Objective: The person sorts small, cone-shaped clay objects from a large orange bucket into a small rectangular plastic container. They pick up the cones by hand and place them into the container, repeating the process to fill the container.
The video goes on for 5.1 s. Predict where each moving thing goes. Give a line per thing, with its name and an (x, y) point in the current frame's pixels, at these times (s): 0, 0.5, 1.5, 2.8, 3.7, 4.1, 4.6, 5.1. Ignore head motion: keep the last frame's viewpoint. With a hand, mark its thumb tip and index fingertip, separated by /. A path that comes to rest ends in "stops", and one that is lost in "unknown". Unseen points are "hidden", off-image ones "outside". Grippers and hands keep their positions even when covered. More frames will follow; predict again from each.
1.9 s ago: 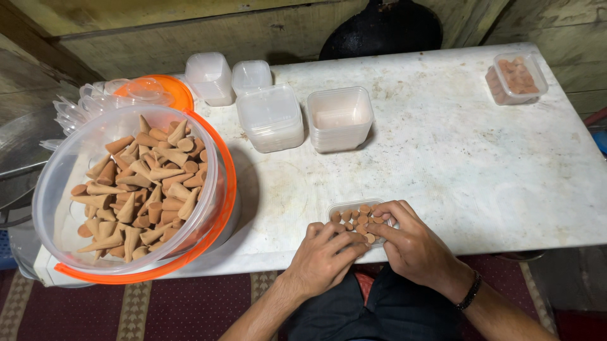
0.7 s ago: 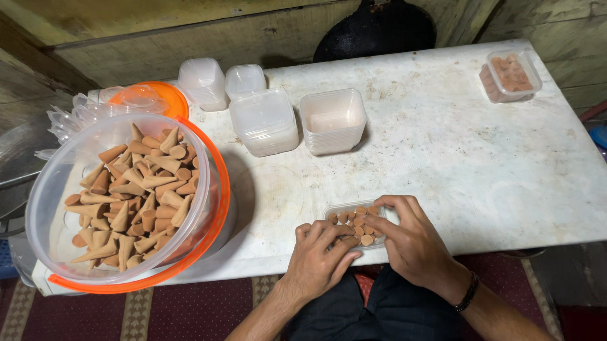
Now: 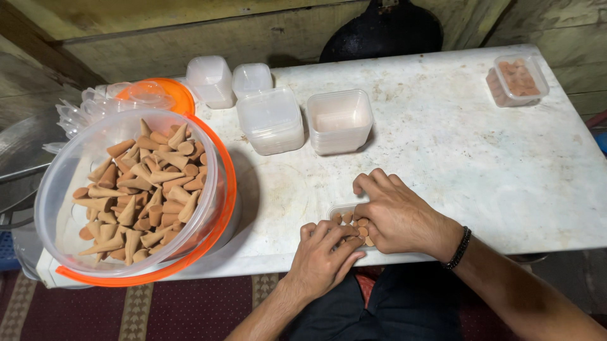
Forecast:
left hand: (364, 251)/(360, 240) (364, 251)/(360, 241) (365, 250)/(361, 240) (358, 248)/(354, 241) (357, 243)/(355, 239) (354, 240)/(352, 236) (362, 234)/(356, 224) (357, 233)/(355, 220)
right hand: (370, 223)/(365, 224) (370, 226)/(365, 226) (370, 221)/(374, 224) (376, 228)/(345, 221) (408, 226)/(385, 233) (411, 224)/(387, 223) (402, 228)/(381, 227) (412, 226)/(387, 226)

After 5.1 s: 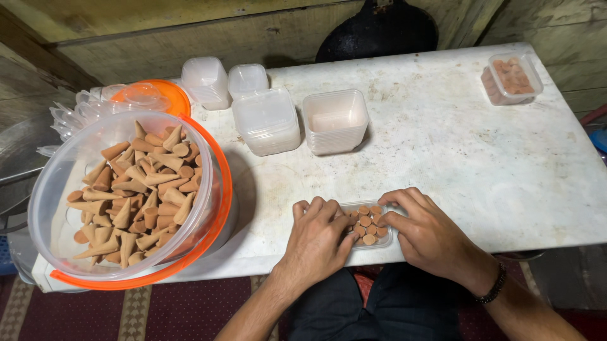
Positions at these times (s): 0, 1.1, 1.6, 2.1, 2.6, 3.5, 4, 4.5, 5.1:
tan clay cone: hidden hidden hidden hidden hidden (174, 218) (367, 233) (364, 225) (356, 218)
left hand: (356, 233)/(353, 220) (78, 203)/(86, 194) (108, 186)/(107, 178) (132, 198)/(135, 194) (156, 211)/(151, 202) (169, 231)/(149, 222) (356, 238)/(367, 211) (362, 230)/(359, 181) (335, 203)/(336, 190)
right hand: (410, 225)/(385, 225) (206, 177)/(182, 176) (148, 145)/(110, 141) (162, 150)/(111, 148) (163, 150)/(114, 146) (239, 139)/(230, 129) (378, 233)/(376, 224) (371, 231)/(366, 228) (359, 221)/(361, 219)

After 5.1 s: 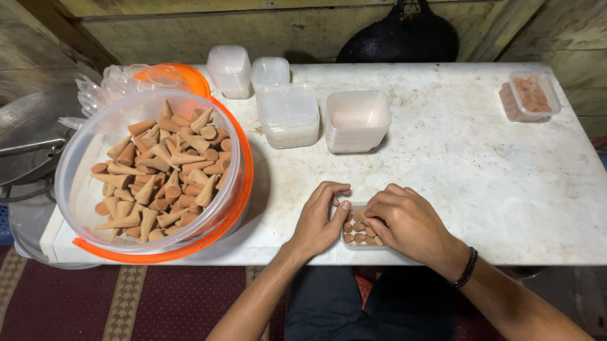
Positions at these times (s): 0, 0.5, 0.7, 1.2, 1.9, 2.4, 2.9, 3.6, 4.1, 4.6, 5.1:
left hand: (346, 202)/(349, 189) (348, 204)/(350, 191) (348, 204)/(350, 191) (346, 203)/(348, 190) (251, 253)/(252, 232) (128, 140)/(135, 133) (157, 125)/(157, 122) (102, 119)/(100, 99) (107, 142)/(109, 140) (145, 170)/(141, 162) (123, 149)/(123, 150)
right hand: (370, 222)/(370, 221) (369, 223)/(375, 223) (371, 222)/(376, 225) (384, 216)/(384, 217) (283, 147)/(266, 152) (194, 111)/(164, 103) (196, 120)/(156, 105) stops

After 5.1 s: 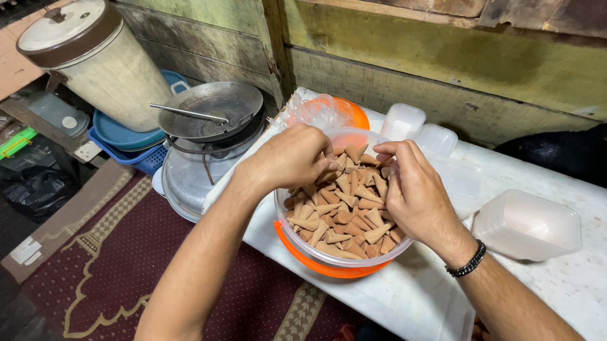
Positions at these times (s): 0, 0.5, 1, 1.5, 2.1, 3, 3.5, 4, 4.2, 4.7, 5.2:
reddish-brown clay cone: hidden (355, 174) (541, 321) outside outside outside (521, 334) (536, 337) outside outside outside
left hand: (331, 166)/(326, 165) (350, 175)/(351, 170) (544, 329)/(543, 315) (538, 315)/(545, 314) (496, 307)/(502, 303) outside/(539, 328) (513, 333)/(509, 320) outside/(515, 328) outside outside outside
right hand: (399, 170)/(376, 148) (402, 161)/(398, 145) (532, 328)/(547, 321) outside outside outside outside/(533, 334) outside outside outside outside

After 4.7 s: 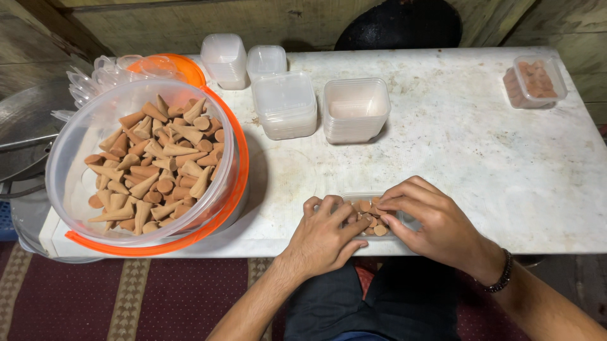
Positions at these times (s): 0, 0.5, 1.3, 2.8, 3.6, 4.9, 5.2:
reddish-brown clay cone: (377, 205) (359, 217) (357, 219) (347, 203) stops
left hand: (368, 241)/(363, 227) (366, 241)/(360, 231) (356, 225)/(353, 219) (353, 212)/(347, 194) stops
right hand: (383, 215)/(379, 210) (367, 220)/(367, 221) (369, 221)/(369, 221) (366, 223)/(373, 224) (370, 221)/(371, 221) stops

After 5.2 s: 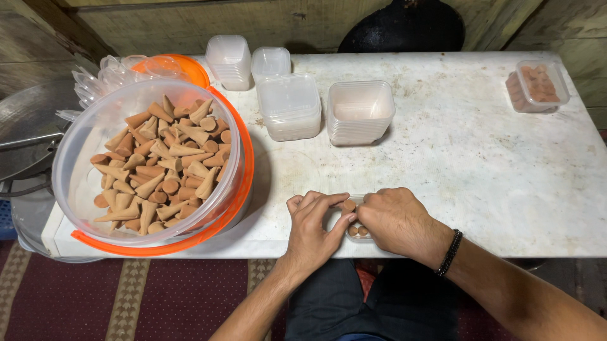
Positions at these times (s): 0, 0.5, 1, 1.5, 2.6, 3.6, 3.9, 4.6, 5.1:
reddish-brown clay cone: (348, 206) (347, 205) (347, 206) (349, 209) (372, 210) hidden hidden hidden hidden
left hand: (354, 213)/(348, 196) (353, 214)/(346, 195) (354, 215)/(348, 196) (357, 218)/(351, 201) (387, 226)/(384, 190) (368, 232)/(368, 224) (364, 230)/(366, 225) (365, 228)/(366, 223) (368, 228)/(369, 219)
right hand: (374, 220)/(373, 226) (378, 221)/(380, 223) (382, 227)/(381, 217) (375, 230)/(376, 223) (393, 229)/(382, 221) (376, 241)/(378, 237) (375, 240)/(372, 237) (394, 234)/(375, 236) (415, 229)/(386, 225)

